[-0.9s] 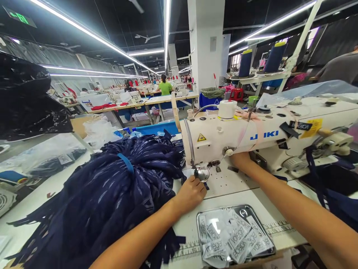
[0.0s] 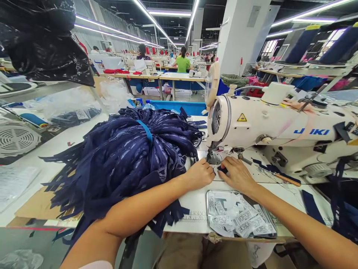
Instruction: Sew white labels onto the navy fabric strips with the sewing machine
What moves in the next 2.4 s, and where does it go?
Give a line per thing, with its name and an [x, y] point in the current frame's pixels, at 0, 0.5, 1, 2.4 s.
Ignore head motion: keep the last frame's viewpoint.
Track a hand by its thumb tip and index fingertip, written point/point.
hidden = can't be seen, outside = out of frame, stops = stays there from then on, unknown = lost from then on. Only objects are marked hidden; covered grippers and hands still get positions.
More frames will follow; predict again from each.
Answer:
small navy fabric piece: [222, 170] [221, 170] [231, 167] [247, 171]
right hand: [220, 170]/[222, 171] [220, 169]/[222, 171] [234, 165]/[226, 165] [253, 168]/[247, 170]

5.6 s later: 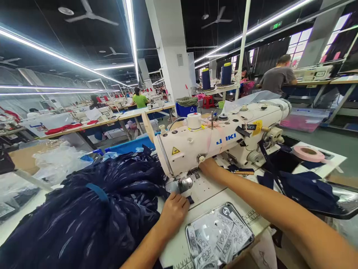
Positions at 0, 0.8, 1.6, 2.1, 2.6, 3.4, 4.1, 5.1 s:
small navy fabric piece: hidden hidden [215, 193] [200, 196] [198, 201] [193, 197] [205, 191] [205, 196]

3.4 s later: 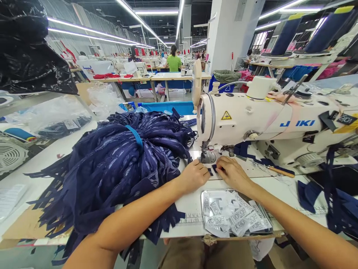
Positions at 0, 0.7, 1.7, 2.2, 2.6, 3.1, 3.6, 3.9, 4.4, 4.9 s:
small navy fabric piece: [216, 168] [231, 168] [230, 172] [230, 172] [230, 172] [230, 172] [230, 172] [230, 171] [231, 171] [233, 168]
right hand: [218, 167]/[219, 173] [232, 170]/[233, 174] unknown

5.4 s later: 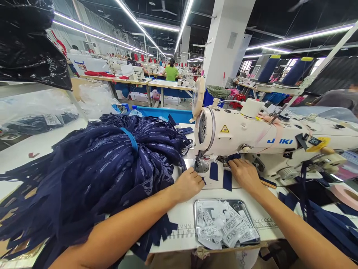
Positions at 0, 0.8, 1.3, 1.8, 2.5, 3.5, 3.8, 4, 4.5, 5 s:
narrow navy fabric strip: [204, 181] [202, 180] [202, 180] [201, 176] [201, 176] [200, 180] [200, 179] [200, 179] [197, 171] [197, 169]
small navy fabric piece: [214, 171] [206, 173] [200, 170] [200, 173] [200, 171] [205, 169] [204, 169] [205, 168] [202, 168] [198, 167]
left hand: [200, 181]/[197, 185] [199, 182]/[196, 185] [199, 181]/[195, 185] [198, 179]/[196, 181] [199, 180]/[197, 182] [194, 188]/[195, 187] [196, 186]/[196, 187] [196, 186]/[197, 186] [196, 183]/[198, 178] [199, 177]/[200, 174]
right hand: [232, 166]/[229, 168] [211, 175]/[207, 175] [206, 171]/[206, 175] [204, 171]/[205, 177] [205, 171]/[206, 177] [209, 179]/[200, 179] [207, 178]/[197, 176] [206, 179]/[198, 177] [210, 178]/[199, 175] [211, 175]/[199, 171]

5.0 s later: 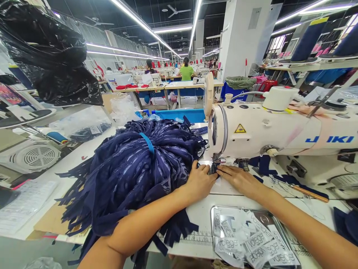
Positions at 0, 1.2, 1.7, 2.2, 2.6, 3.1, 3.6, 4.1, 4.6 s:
narrow navy fabric strip: [213, 170] [213, 169] [206, 167] [212, 172] [213, 170] stops
left hand: [215, 179]/[217, 176] [216, 178]/[217, 171] [200, 166]/[203, 167] [206, 173]/[210, 171] [211, 173]/[211, 174] [213, 172]/[212, 174] [215, 175]/[211, 176] [210, 175]/[213, 175] [210, 176]/[213, 175]
right hand: [231, 177]/[216, 172] [229, 173]/[216, 167] [222, 181]/[215, 174] [222, 179]/[214, 174] [223, 178]/[214, 175] [223, 177]/[216, 176] [224, 176]/[215, 175] [227, 178]/[217, 178] [227, 178]/[216, 176]

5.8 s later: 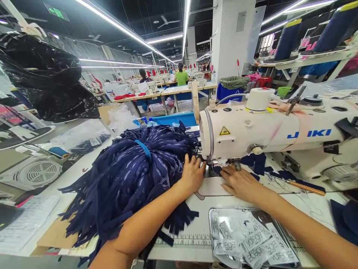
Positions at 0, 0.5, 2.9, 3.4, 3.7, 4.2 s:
left hand: [203, 171]/[205, 165] [205, 170]/[206, 166] [203, 173]/[204, 171] stops
right hand: [223, 181]/[222, 176] [231, 181]/[225, 184] [221, 164]/[229, 170] stops

